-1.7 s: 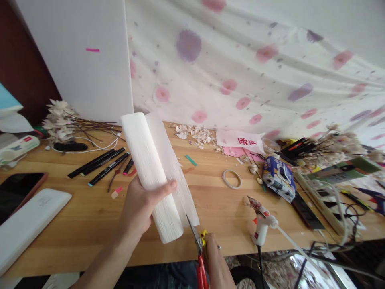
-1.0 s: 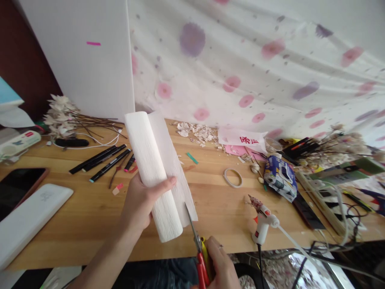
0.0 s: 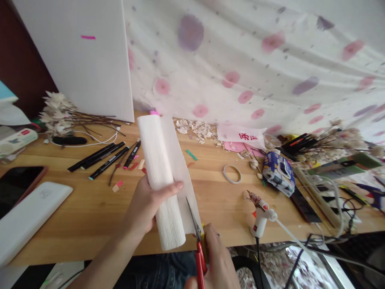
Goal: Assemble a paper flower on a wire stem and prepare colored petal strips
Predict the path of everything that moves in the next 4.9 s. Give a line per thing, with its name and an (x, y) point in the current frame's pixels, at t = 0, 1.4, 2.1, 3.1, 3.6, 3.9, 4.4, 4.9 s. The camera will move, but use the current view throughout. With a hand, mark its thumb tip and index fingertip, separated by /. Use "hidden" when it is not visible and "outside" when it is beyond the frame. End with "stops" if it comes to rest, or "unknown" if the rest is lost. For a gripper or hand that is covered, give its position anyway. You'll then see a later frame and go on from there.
white crepe paper roll: (162, 181) (169, 153) (206, 173) (208, 173) (198, 171) (187, 149) (146, 122) hidden
red and yellow scissors: (199, 238) (212, 241) (218, 240) (217, 240) (216, 235) (221, 228) (220, 202) (218, 199)
left hand: (185, 181)/(176, 178) (185, 166)/(181, 156) (200, 196)/(206, 181) (203, 195)/(207, 181) (201, 194)/(205, 184) (192, 165)/(192, 155) (160, 120)/(156, 121) unknown
right hand: (180, 267)/(196, 243) (209, 270)/(211, 245) (203, 276)/(214, 239) (202, 275)/(227, 256) (205, 273)/(230, 255) (211, 256)/(229, 244) (223, 212)/(225, 211) (221, 213)/(222, 206)

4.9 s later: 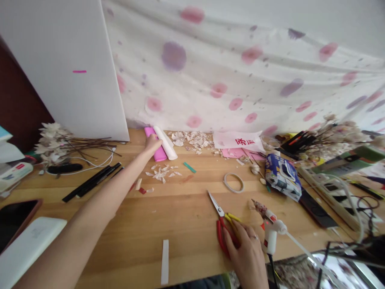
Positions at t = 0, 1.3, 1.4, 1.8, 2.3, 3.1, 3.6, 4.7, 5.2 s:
red and yellow scissors: (221, 214) (218, 213) (219, 214) (222, 213) (219, 215) (210, 235) (217, 233) (212, 242) (188, 253)
small white paper strip: (165, 262) (174, 234) (174, 234) (173, 236) (174, 238) (189, 228) (193, 246) (175, 213) (174, 209)
right hand: (227, 229)/(227, 221) (200, 229)/(202, 226) (221, 226)/(224, 221) (230, 232)/(231, 219) (226, 234)/(228, 221) (193, 243)/(206, 239) (196, 237)/(212, 234) (204, 274)/(203, 235) outside/(184, 232)

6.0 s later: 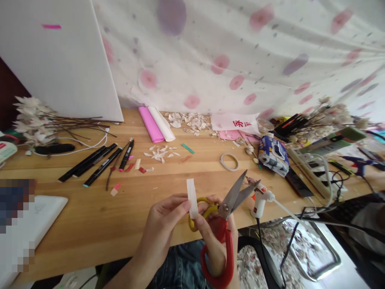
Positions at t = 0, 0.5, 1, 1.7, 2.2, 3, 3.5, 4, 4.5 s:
red and yellow scissors: (224, 210) (217, 203) (211, 210) (202, 221) (201, 221) (201, 225) (203, 223) stops
small white paper strip: (192, 198) (197, 210) (182, 185) (188, 190) (185, 189) (182, 189) (189, 196) (193, 201) (192, 200)
left hand: (192, 201)/(192, 203) (200, 215)/(206, 217) (186, 190)/(182, 201) (192, 197)/(190, 205) (190, 195)/(188, 202) (185, 189)/(185, 197) (191, 196)/(190, 206) (195, 201)/(193, 212) (193, 199)/(192, 211)
right hand: (197, 213)/(207, 200) (203, 218)/(198, 203) unknown

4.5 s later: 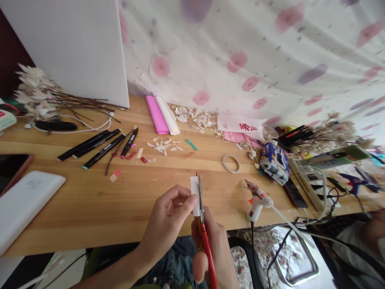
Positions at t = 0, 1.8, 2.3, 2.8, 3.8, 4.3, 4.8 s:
red and yellow scissors: (202, 218) (212, 185) stops
small white paper strip: (195, 196) (149, 170) (145, 164) (172, 183) (176, 190) stops
black marker with red tip: (83, 144) (83, 144) (83, 144) (83, 144) (93, 140) (94, 141) (91, 139)
left hand: (197, 195)/(194, 207) (151, 172)/(149, 174) (150, 168)/(146, 166) (177, 188)/(173, 187) (80, 145)/(83, 143) (93, 145)/(92, 144) (84, 145)/(88, 143)
right hand: (200, 257)/(189, 220) (182, 185)/(180, 189) unknown

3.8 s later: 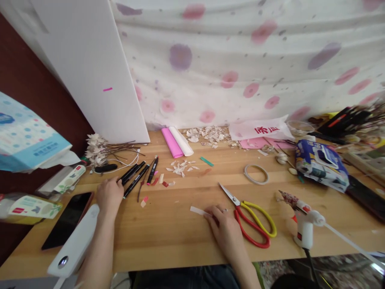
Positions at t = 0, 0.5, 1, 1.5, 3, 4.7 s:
small white paper strip: (200, 212) (200, 212) (201, 214) (218, 213) (206, 228) (204, 228)
black marker with red tip: (128, 174) (128, 175) (126, 174) (192, 191) (232, 220) hidden
black marker cap: hidden hidden hidden (183, 201) (205, 220) (185, 185)
left hand: (120, 180)/(121, 178) (128, 178)/(127, 178) (122, 179)/(124, 177) (181, 199)/(183, 194) (204, 224)/(205, 207) (187, 188)/(188, 183)
right hand: (208, 213)/(206, 218) (208, 211)/(207, 215) (210, 211)/(208, 218) (225, 214)/(223, 203) (231, 207)/(233, 220) unknown

